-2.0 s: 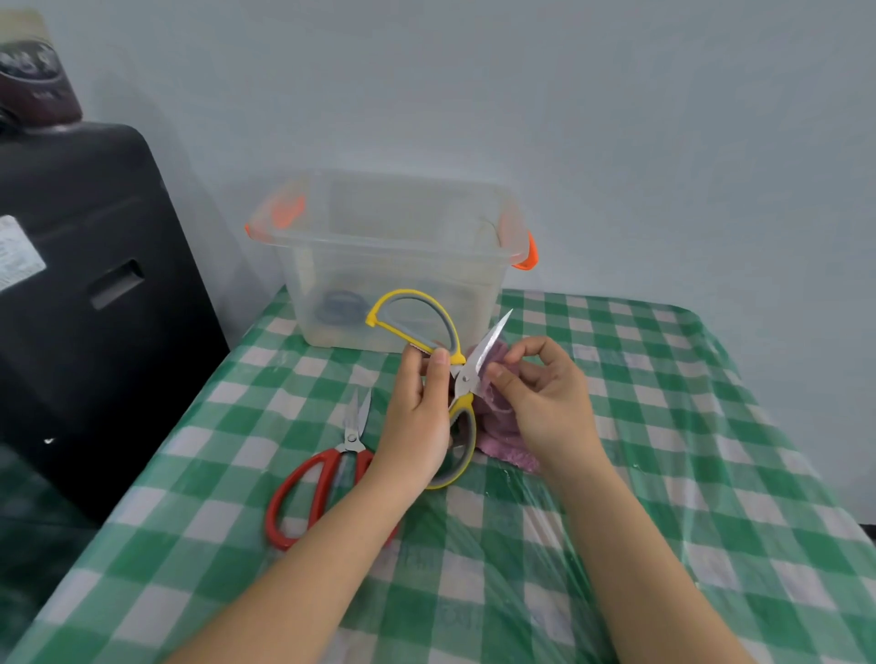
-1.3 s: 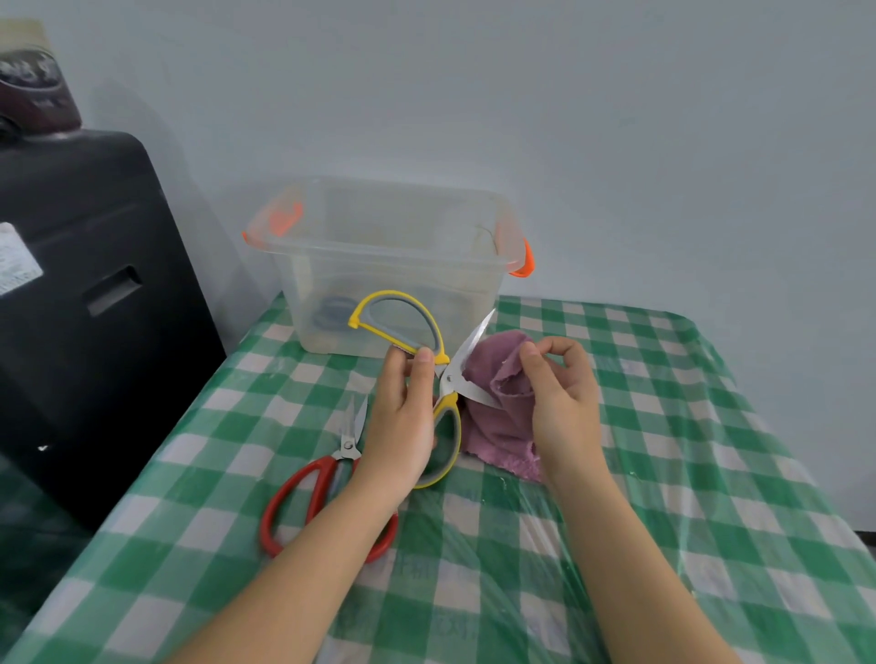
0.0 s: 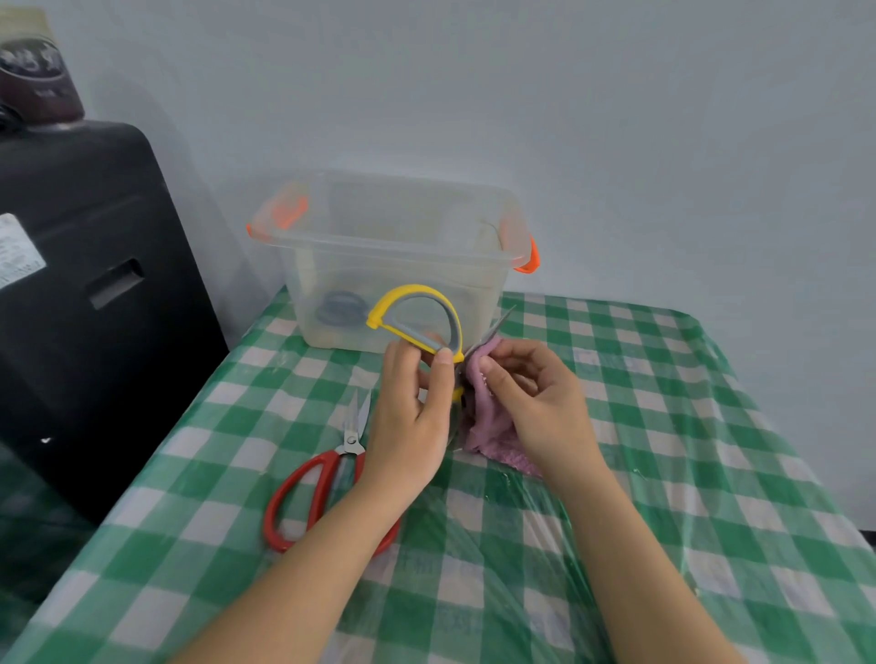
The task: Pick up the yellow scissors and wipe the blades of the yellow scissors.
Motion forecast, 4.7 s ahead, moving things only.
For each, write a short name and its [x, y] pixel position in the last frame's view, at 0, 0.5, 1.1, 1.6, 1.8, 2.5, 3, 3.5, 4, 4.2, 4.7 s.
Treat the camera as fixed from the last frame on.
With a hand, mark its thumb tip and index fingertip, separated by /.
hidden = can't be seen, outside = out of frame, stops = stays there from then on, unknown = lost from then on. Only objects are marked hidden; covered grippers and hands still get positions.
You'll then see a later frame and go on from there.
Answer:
right hand: [478, 362]/[484, 351] [475, 372]/[467, 348] [489, 388]/[470, 341] [481, 362]/[483, 363] [481, 363]/[492, 355] [484, 366]/[483, 348] [472, 364]/[480, 359] [490, 373]/[480, 348] [473, 368]/[484, 350] [478, 369]/[482, 349] [484, 370]/[483, 344]

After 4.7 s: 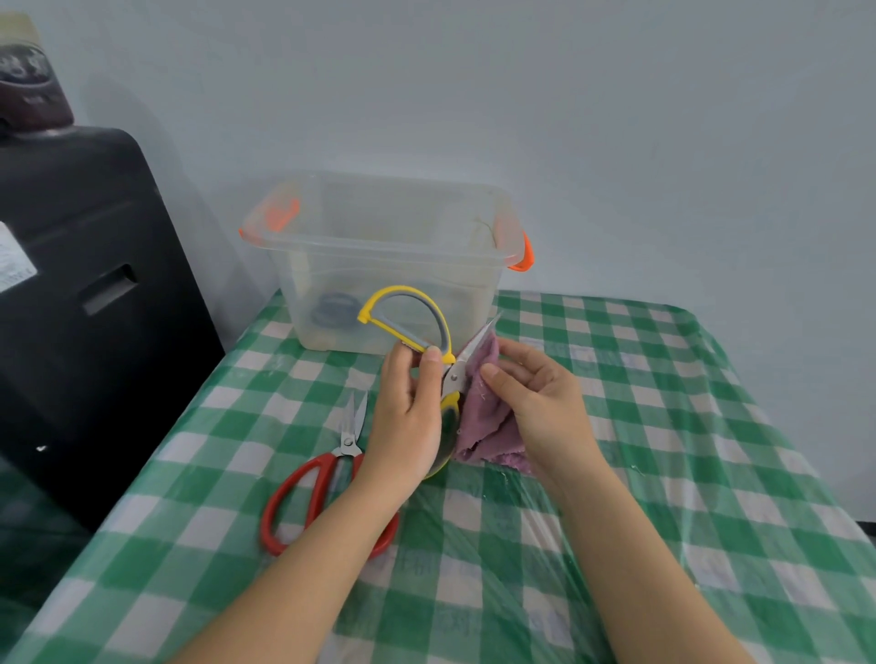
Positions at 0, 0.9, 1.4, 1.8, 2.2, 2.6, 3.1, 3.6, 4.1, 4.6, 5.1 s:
yellow-handled scissors: [452, 376] [453, 378] [447, 373] [453, 371] [457, 373] [454, 377] [454, 377] [450, 375] [433, 366] stops
pink cloth: [486, 407] [490, 408] [484, 405] [480, 410] [479, 412] [485, 408] [482, 411] [491, 408] [500, 402] [507, 390] [505, 393]
left hand: [432, 347]/[444, 364] [432, 347]/[445, 362] [423, 341]/[437, 365] [438, 351]/[449, 364] [446, 347]/[452, 370] [437, 348]/[448, 362] [438, 350]/[449, 364] [426, 344]/[438, 366] [402, 333]/[419, 351] stops
right hand: [479, 369]/[477, 343] [483, 369]/[500, 341] [477, 361]/[478, 353] [465, 363]/[485, 353] [467, 363]/[465, 364] [480, 368]/[467, 362] [472, 364]/[465, 360] [492, 361]/[471, 368] [518, 358]/[499, 351] [510, 379]/[501, 375] [535, 372]/[540, 318]

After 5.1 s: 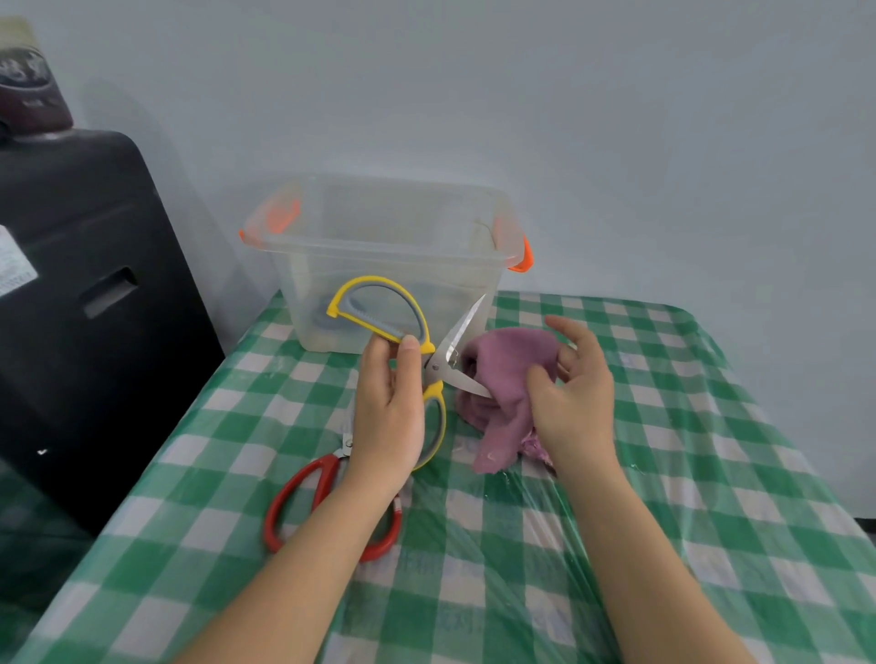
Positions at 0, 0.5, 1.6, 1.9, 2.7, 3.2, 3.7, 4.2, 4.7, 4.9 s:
yellow-handled scissors: [435, 367] [421, 360] [457, 380] [462, 381] [464, 382] stops
pink cloth: [506, 393] [506, 399] [490, 403] [492, 409] [493, 413] stops
left hand: [404, 336]/[421, 352] [385, 329]/[409, 346] [437, 346]/[447, 377] [443, 350]/[451, 376] [447, 350]/[459, 371] [451, 355]/[465, 370] [453, 355]/[466, 367] stops
right hand: [536, 371]/[541, 319] [538, 360]/[537, 353] [470, 363]/[504, 339] [476, 353]/[472, 356] [473, 362]/[476, 357] [481, 365]/[474, 358] [475, 360]/[476, 355] [487, 369]/[470, 356] [480, 359]/[485, 367] [480, 365]/[477, 366]

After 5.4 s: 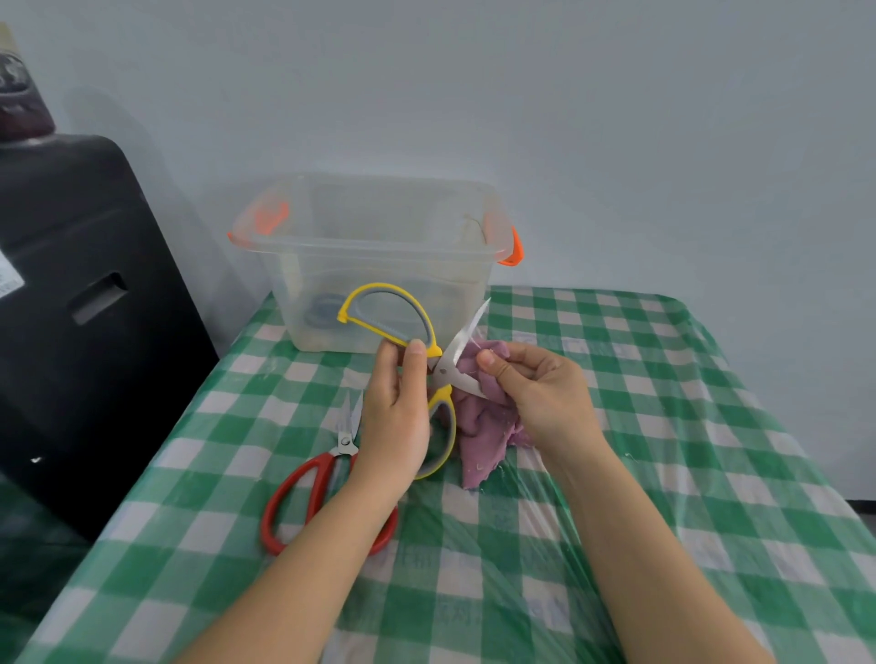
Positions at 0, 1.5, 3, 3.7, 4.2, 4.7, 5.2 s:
yellow-handled scissors: [443, 371] [392, 348] [402, 352] [411, 357] [425, 362] [445, 371] [450, 372]
pink cloth: [489, 412] [490, 403] [489, 333] [476, 390] [476, 375] [479, 385] [486, 385]
left hand: [414, 337]/[431, 357] [354, 325]/[377, 334] [368, 326]/[388, 340] [379, 332]/[398, 348] [394, 329]/[411, 351] [426, 346]/[432, 372] [433, 339]/[444, 350]
right hand: [477, 357]/[471, 353] [517, 349]/[511, 355] [492, 230]/[502, 204] [468, 329]/[472, 327] [473, 333]/[480, 348] [456, 345]/[463, 352] [479, 347]/[500, 337]

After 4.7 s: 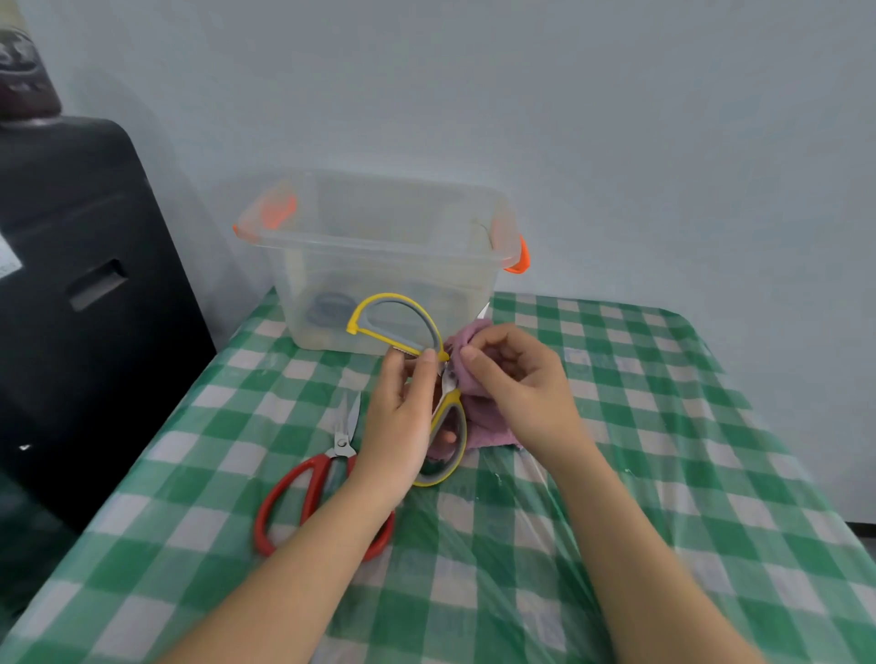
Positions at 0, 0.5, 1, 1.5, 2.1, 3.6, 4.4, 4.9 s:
left hand: [430, 351]/[435, 377] [438, 343]/[448, 355] [439, 349]/[436, 380] [429, 335]/[429, 365] [420, 341]/[427, 369] [448, 343]/[454, 361] [450, 348]/[454, 361] [433, 343]/[447, 362]
right hand: [461, 351]/[468, 358] [484, 354]/[505, 345] [461, 347]/[503, 327] [513, 331]/[523, 314] [463, 364]/[457, 331] [479, 348]/[464, 353] [481, 344]/[468, 351] [509, 327]/[488, 329]

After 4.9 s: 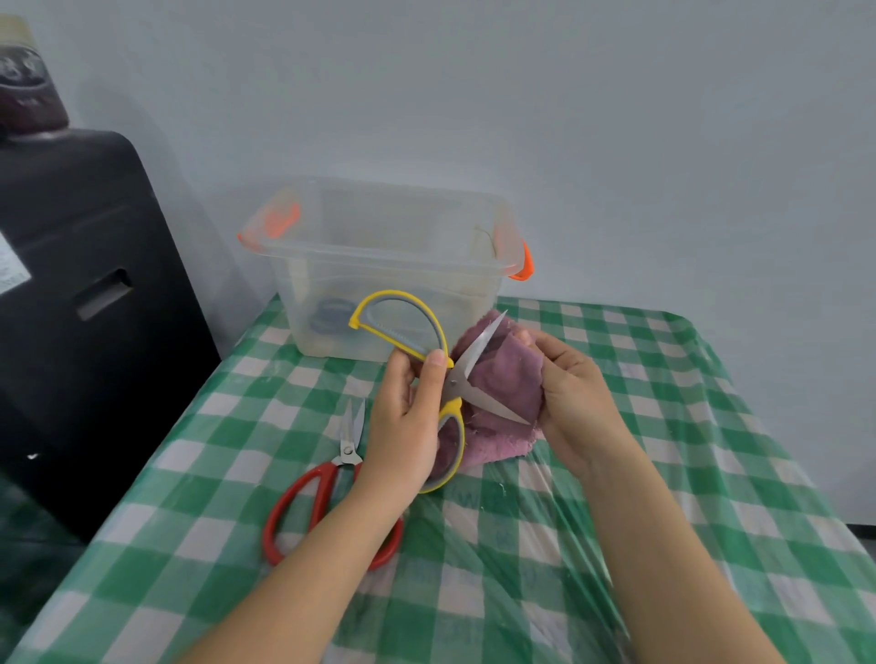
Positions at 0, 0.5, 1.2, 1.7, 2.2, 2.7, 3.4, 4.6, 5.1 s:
left hand: [436, 350]/[450, 368] [451, 354]/[455, 376] [448, 353]/[451, 370] [432, 350]/[439, 375] [453, 353]/[454, 371] [452, 352]/[455, 373] [455, 361]/[459, 377] [458, 363]/[458, 384] [453, 358]/[457, 374]
right hand: [512, 333]/[491, 335] [484, 352]/[475, 349] [472, 360]/[470, 356] [500, 347]/[481, 341] [484, 357]/[477, 354] [479, 356]/[474, 355] [486, 360]/[472, 356] [504, 336]/[481, 350] [478, 368]/[477, 342]

